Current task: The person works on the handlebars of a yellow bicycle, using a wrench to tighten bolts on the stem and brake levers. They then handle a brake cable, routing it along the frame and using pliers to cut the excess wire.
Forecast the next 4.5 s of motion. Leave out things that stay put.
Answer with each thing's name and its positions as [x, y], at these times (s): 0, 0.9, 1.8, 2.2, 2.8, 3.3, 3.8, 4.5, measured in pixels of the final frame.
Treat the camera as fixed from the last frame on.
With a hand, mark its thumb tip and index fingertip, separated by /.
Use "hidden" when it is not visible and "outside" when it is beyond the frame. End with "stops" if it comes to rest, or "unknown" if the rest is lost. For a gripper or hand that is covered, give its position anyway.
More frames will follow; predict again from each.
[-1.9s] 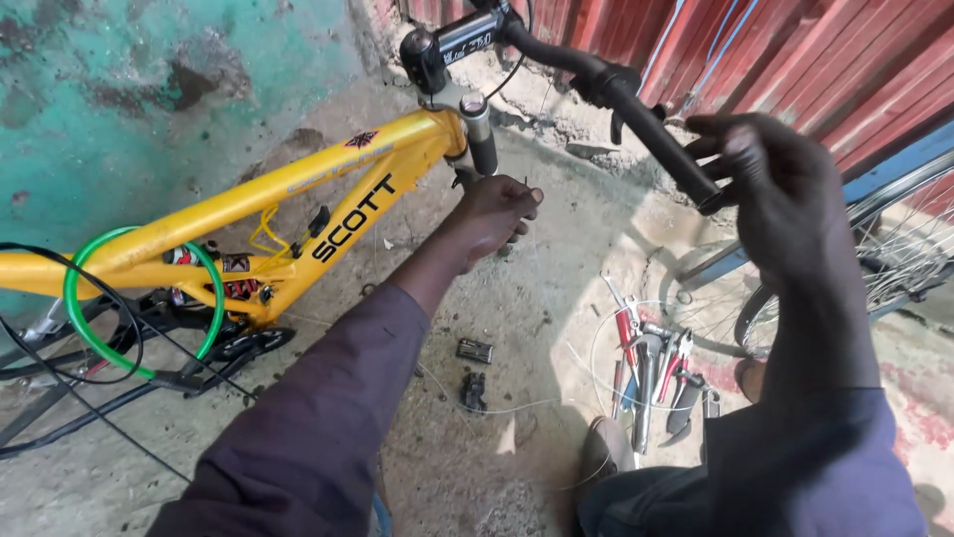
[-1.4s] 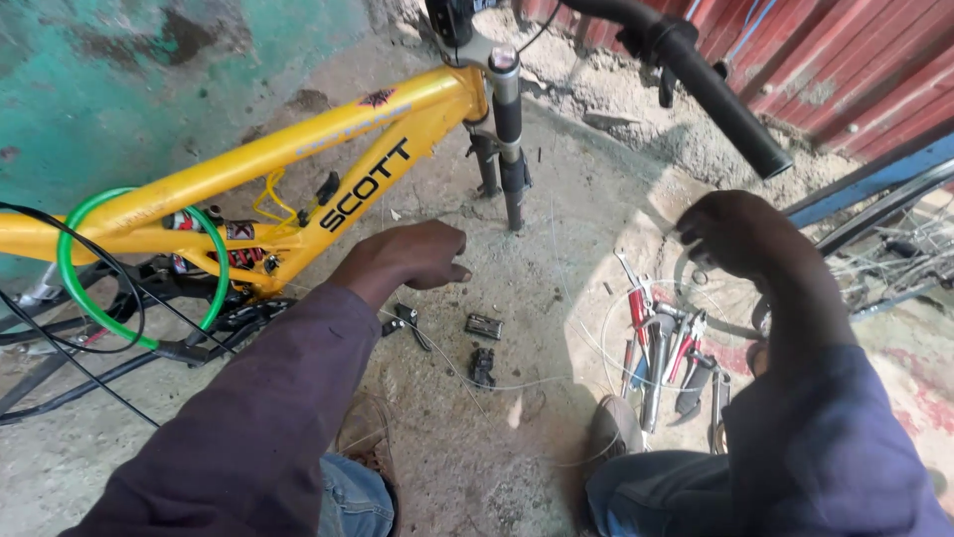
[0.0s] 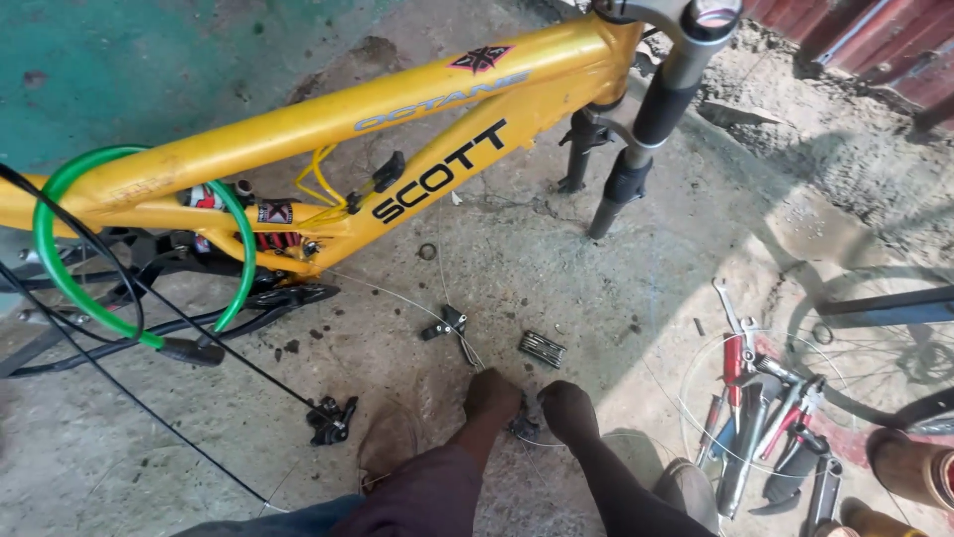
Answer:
black brake lever: [452, 325] [477, 386] [679, 155] [775, 67] outside outside outside outside
black gear shifter with wire: [522, 422] [524, 481] hidden hidden hidden hidden hidden hidden
left hand: [506, 392]/[500, 396] [468, 391]/[460, 383] [722, 250]/[727, 173] [885, 170]/[833, 84] unknown
right hand: [550, 400]/[541, 402] [581, 379]/[579, 387] [912, 362]/[791, 393] outside/[848, 281] unknown

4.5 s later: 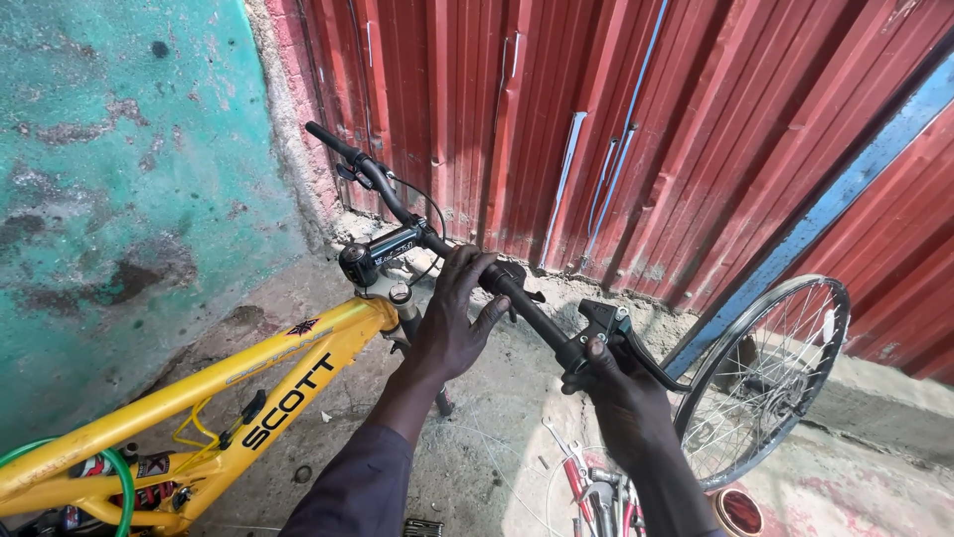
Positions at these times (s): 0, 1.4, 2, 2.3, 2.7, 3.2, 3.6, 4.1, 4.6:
black brake lever: [605, 331] [551, 320] [575, 293] [585, 289] [570, 299] [546, 282] [538, 297] [529, 321] [437, 371]
left hand: [507, 294]/[494, 254] [531, 347]/[498, 257] [547, 352]/[507, 264] [561, 347]/[513, 266] [549, 341]/[504, 263] [518, 328]/[501, 272] [508, 317]/[499, 270] [487, 316]/[489, 287] [399, 368]/[408, 358]
right hand: [594, 348]/[585, 354] [537, 342]/[552, 348] [636, 339]/[604, 297] [630, 299]/[600, 315] [619, 316]/[585, 317] [570, 293]/[565, 286] [568, 305]/[555, 321] [542, 338]/[533, 382] [440, 393]/[406, 451]

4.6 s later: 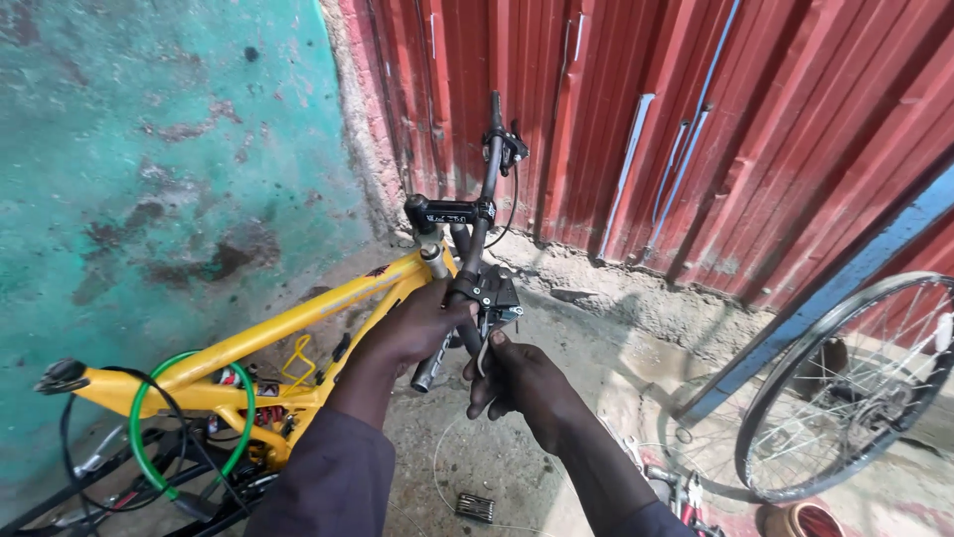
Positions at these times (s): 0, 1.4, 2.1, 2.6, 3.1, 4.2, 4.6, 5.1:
black brake lever: [498, 310] [425, 373] [410, 401] [412, 396] [391, 398] [400, 371] stops
folding hex key multi-tool: [475, 507] [475, 507] [475, 507] [486, 487] [493, 424] [491, 362] [474, 402] [482, 384]
black bicycle handlebar: [484, 213] [477, 249] [440, 313] [446, 308] [441, 275] [447, 261] [453, 258] [442, 256]
left hand: [464, 313]/[471, 308] [417, 358]/[429, 324] [432, 364]/[412, 340] [405, 337]/[425, 331] [423, 373]/[423, 361] [432, 382]/[434, 359] [422, 376]/[411, 371] [420, 389]/[402, 382]
right hand: [500, 328]/[472, 376] [455, 369]/[449, 384] [485, 357]/[454, 363] [463, 506]/[474, 487] [480, 429]/[481, 430] [452, 363]/[475, 333] [476, 386]/[452, 357] [490, 361]/[457, 378]

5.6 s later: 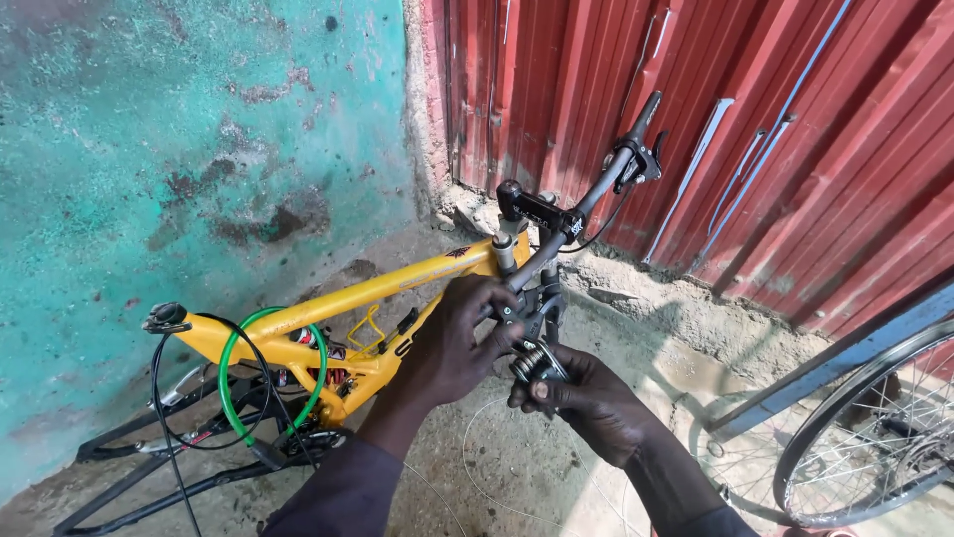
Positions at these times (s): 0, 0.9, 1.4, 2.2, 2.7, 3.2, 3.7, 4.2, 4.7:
black brake lever: [525, 319] [521, 343] [521, 341] [523, 339] [523, 343] [511, 353] [514, 357] [524, 354] [522, 350]
folding hex key multi-tool: [537, 365] [553, 378] [541, 384] [553, 387] [567, 353] [561, 292] [557, 285] stops
black bicycle handlebar: [568, 225] [574, 230] [579, 228] [580, 228] [577, 230] [576, 236] stops
left hand: [520, 330]/[504, 314] [504, 341]/[497, 292] [502, 348]/[500, 298] [484, 304]/[498, 307] [495, 312]/[492, 312] [485, 325]/[485, 321] [505, 337]/[492, 310] [508, 328]/[496, 327] [512, 332]/[494, 315]
right hand: [536, 387]/[524, 365] [534, 338]/[543, 337] [531, 342]/[533, 335] [544, 343]/[541, 331] [559, 315]/[572, 333] [533, 301]/[539, 275] stops

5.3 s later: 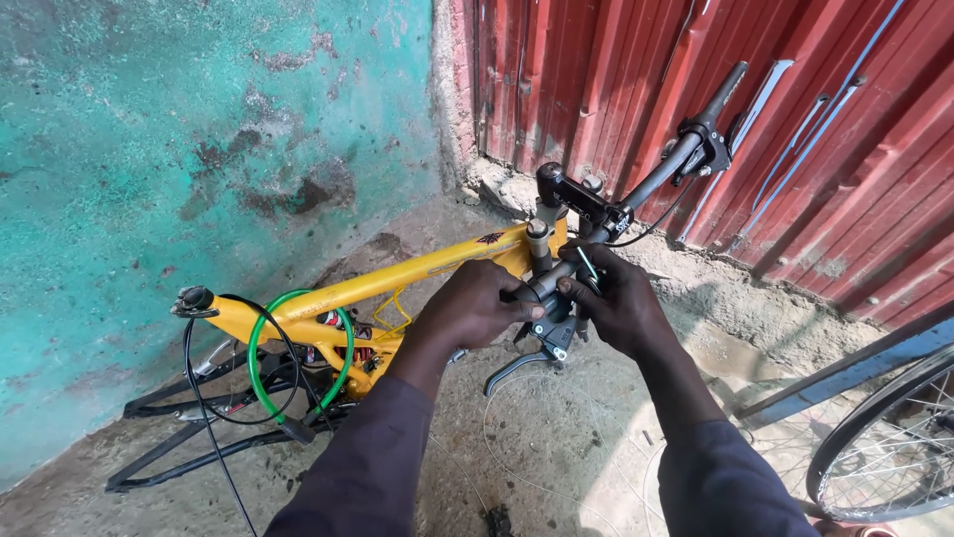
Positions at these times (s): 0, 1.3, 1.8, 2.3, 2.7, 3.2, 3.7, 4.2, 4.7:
black brake lever: [549, 340] [546, 333] [556, 329] [551, 329] [558, 331] [564, 326] [554, 332] stops
folding hex key multi-tool: [587, 268] [668, 324] [668, 350] [615, 365] [611, 350] [630, 343] [600, 328] [591, 325] [581, 311]
black bicycle handlebar: [614, 219] [613, 211] [616, 211] [606, 207] [605, 207] [610, 207] [607, 206] [609, 210] [591, 215]
left hand: [532, 313]/[521, 307] [540, 314]/[520, 279] [548, 309]/[541, 292] [549, 303]/[538, 300] [552, 302]/[547, 307] [548, 305]/[530, 295] [547, 310]/[523, 306] [549, 315]/[527, 305] [539, 318]/[524, 298]
right hand: [561, 282]/[564, 256] [691, 285]/[678, 301] [691, 315]/[656, 315] [604, 331]/[603, 324] [593, 333]/[598, 315] [645, 292]/[623, 311] [575, 323]/[580, 330] [575, 330]/[588, 334] [573, 329]/[594, 326]

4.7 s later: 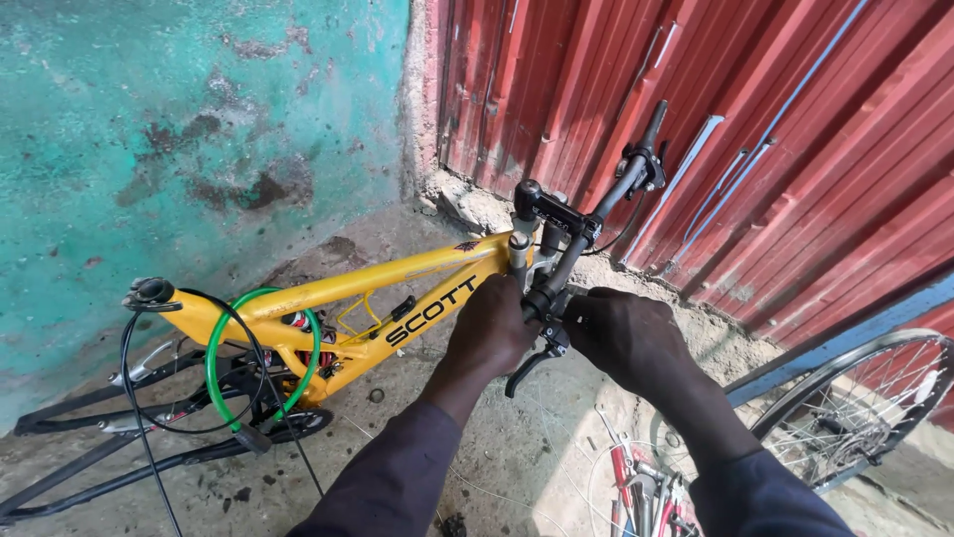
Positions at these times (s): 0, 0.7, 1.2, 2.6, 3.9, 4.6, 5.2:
black brake lever: [549, 342] [549, 339] [549, 337] [548, 337] [550, 340] [543, 341] [519, 365]
folding hex key multi-tool: [574, 316] [577, 317] [571, 312] [573, 321] [581, 311] [580, 334] [562, 337]
left hand: [532, 322]/[518, 303] [531, 317]/[519, 294] [533, 316]/[519, 293] [552, 332]/[518, 292] [562, 330]/[521, 294] [554, 321]/[514, 285] [554, 312]/[516, 289]
right hand: [567, 333]/[585, 331] [552, 324]/[580, 316] [581, 351]/[591, 316] [590, 347]/[587, 295] [591, 331]/[584, 299] [558, 349]/[568, 305] [528, 381]/[574, 288]

